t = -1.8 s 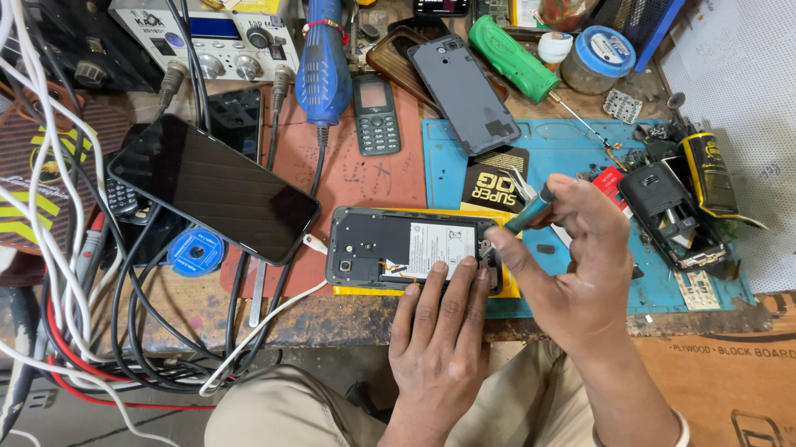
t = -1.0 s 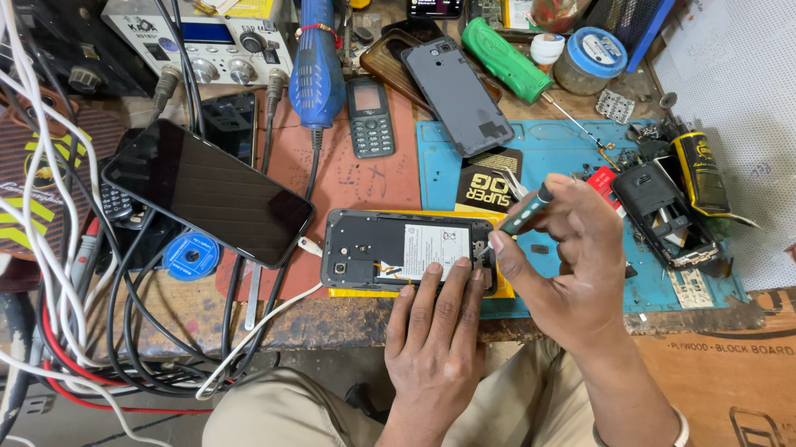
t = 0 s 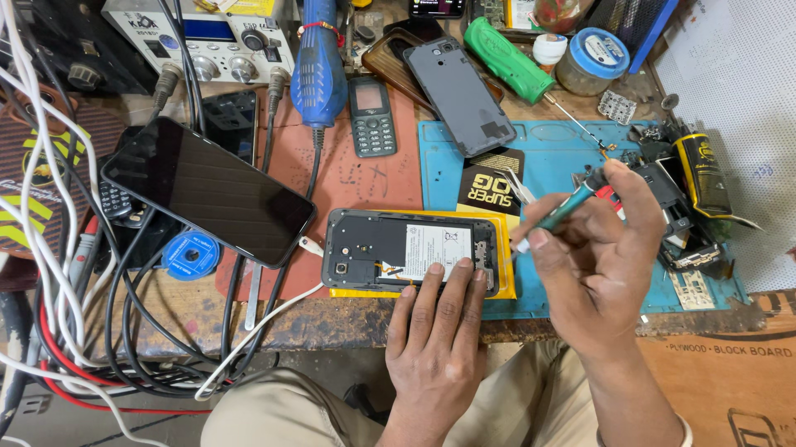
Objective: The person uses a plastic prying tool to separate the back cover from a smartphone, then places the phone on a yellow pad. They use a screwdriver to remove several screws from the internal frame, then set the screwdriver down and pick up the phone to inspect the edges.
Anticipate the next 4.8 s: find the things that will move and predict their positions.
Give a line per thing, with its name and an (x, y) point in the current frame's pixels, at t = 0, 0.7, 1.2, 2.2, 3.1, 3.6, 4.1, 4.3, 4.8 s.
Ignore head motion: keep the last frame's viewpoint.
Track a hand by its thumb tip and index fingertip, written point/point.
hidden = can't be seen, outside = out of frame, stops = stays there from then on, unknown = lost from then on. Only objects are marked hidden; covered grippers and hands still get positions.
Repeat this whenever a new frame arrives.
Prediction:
teal precision screwdriver: (558, 214) (491, 256) (485, 246) (528, 179) (499, 224) (482, 172) (494, 226) (484, 234) (475, 228)
left hand: (465, 317)/(476, 273) (458, 318)/(466, 309) stops
right hand: (537, 237)/(605, 177) (483, 273)/(493, 164) (475, 275)/(483, 171) (505, 193)/(520, 98) (496, 243)/(493, 159) (471, 180)/(471, 106) (483, 242)/(475, 155) (480, 251)/(471, 177) (475, 253)/(460, 176)

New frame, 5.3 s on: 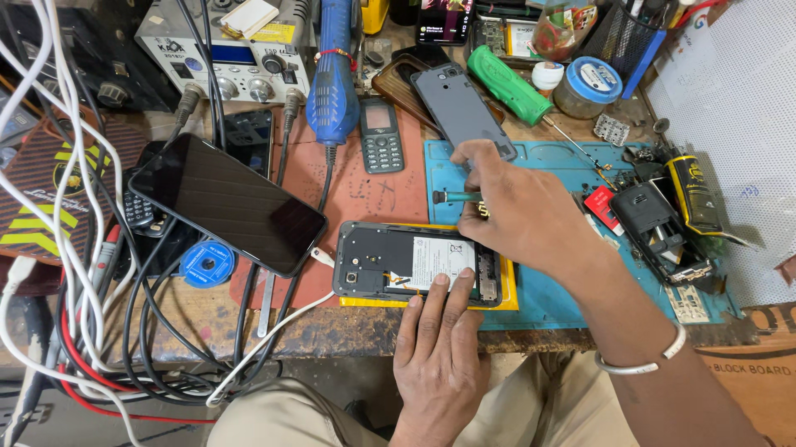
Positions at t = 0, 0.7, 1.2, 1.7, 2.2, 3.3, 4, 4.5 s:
teal precision screwdriver: (470, 196) (516, 167) (577, 220) (570, 229) (545, 247) (530, 243) stops
right hand: (464, 212)/(465, 161) (502, 188)/(507, 140) (557, 231)/(575, 198) (563, 244)/(636, 192) (539, 262)/(596, 214) (526, 271)/(567, 216) (527, 258)/(570, 206) (515, 265)/(577, 215)

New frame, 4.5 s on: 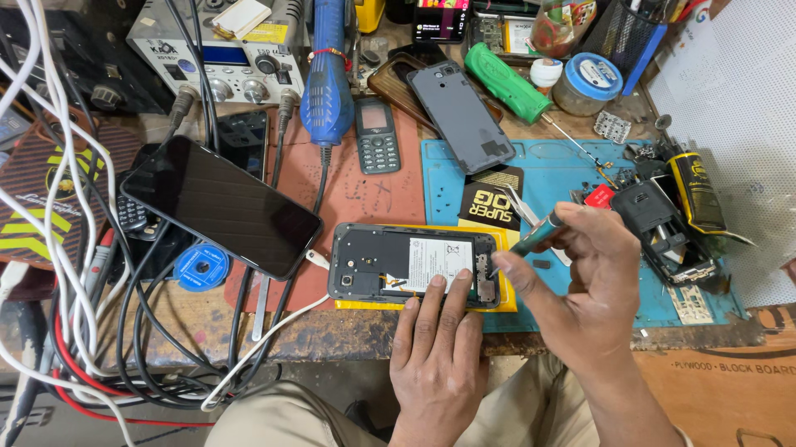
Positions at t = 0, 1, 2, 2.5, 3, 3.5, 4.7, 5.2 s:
teal precision screwdriver: (531, 240) (528, 238) (527, 240) (531, 237) (533, 236) (540, 232) (496, 260) (463, 163)
right hand: (512, 265)/(575, 214) (504, 264)/(569, 207) (515, 255)/(563, 207) (518, 253)/(569, 204) (516, 253)/(569, 203) (519, 255)/(583, 192) (494, 279)/(480, 189) (454, 180)/(456, 109)

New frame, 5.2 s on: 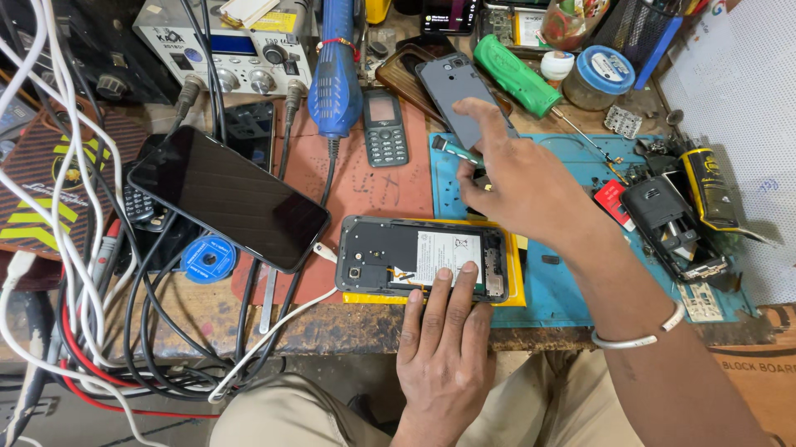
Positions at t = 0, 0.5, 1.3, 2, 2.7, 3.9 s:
teal precision screwdriver: (470, 156) (556, 175) (562, 273) (546, 275) (541, 267) (552, 265)
right hand: (461, 173)/(465, 101) (549, 191)/(555, 161) (559, 291)/(624, 247) (545, 302)/(597, 259) (513, 292)/(576, 238) (543, 281)/(603, 230)

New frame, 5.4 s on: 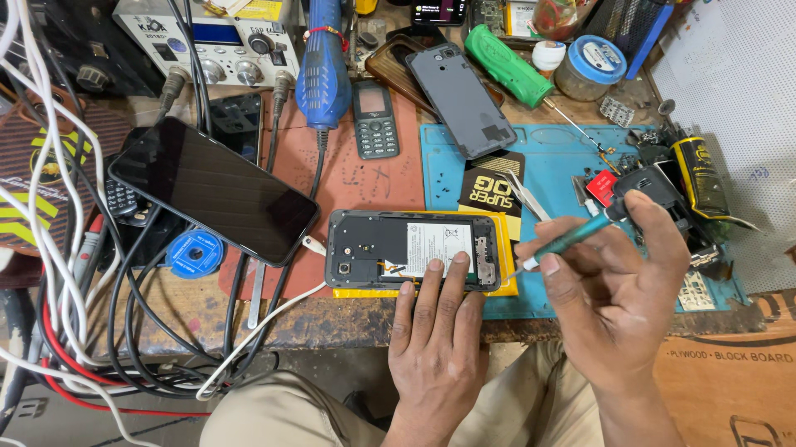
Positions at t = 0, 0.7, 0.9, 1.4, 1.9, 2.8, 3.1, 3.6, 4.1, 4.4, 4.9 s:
teal precision screwdriver: (566, 241) (521, 260) (518, 192) (537, 150) (569, 248) (552, 249) (549, 247) (552, 245) (557, 237) (549, 238) (556, 249)
right hand: (551, 263)/(628, 207) (494, 270)/(532, 185) (491, 204)/(540, 119) (517, 162)/(531, 127) (556, 264)/(643, 206) (522, 271)/(605, 220) (517, 272)/(601, 215) (518, 273)/(606, 211) (525, 262)/(612, 207) (515, 265)/(602, 204) (520, 276)/(612, 212)

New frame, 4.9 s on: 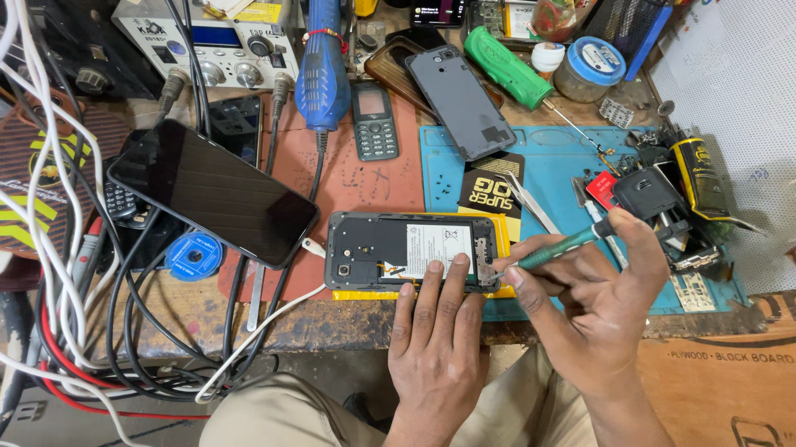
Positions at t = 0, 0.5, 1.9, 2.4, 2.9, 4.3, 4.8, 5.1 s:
teal precision screwdriver: (555, 250) (542, 259) (527, 263) (528, 261) (536, 263) (536, 247) (542, 246) (565, 243)
right hand: (520, 277)/(611, 213) (511, 288)/(591, 223) (496, 293)/(569, 228) (518, 289)/(577, 233) (518, 279)/(586, 231) (525, 267)/(580, 200) (520, 277)/(595, 203) (551, 270)/(616, 187)

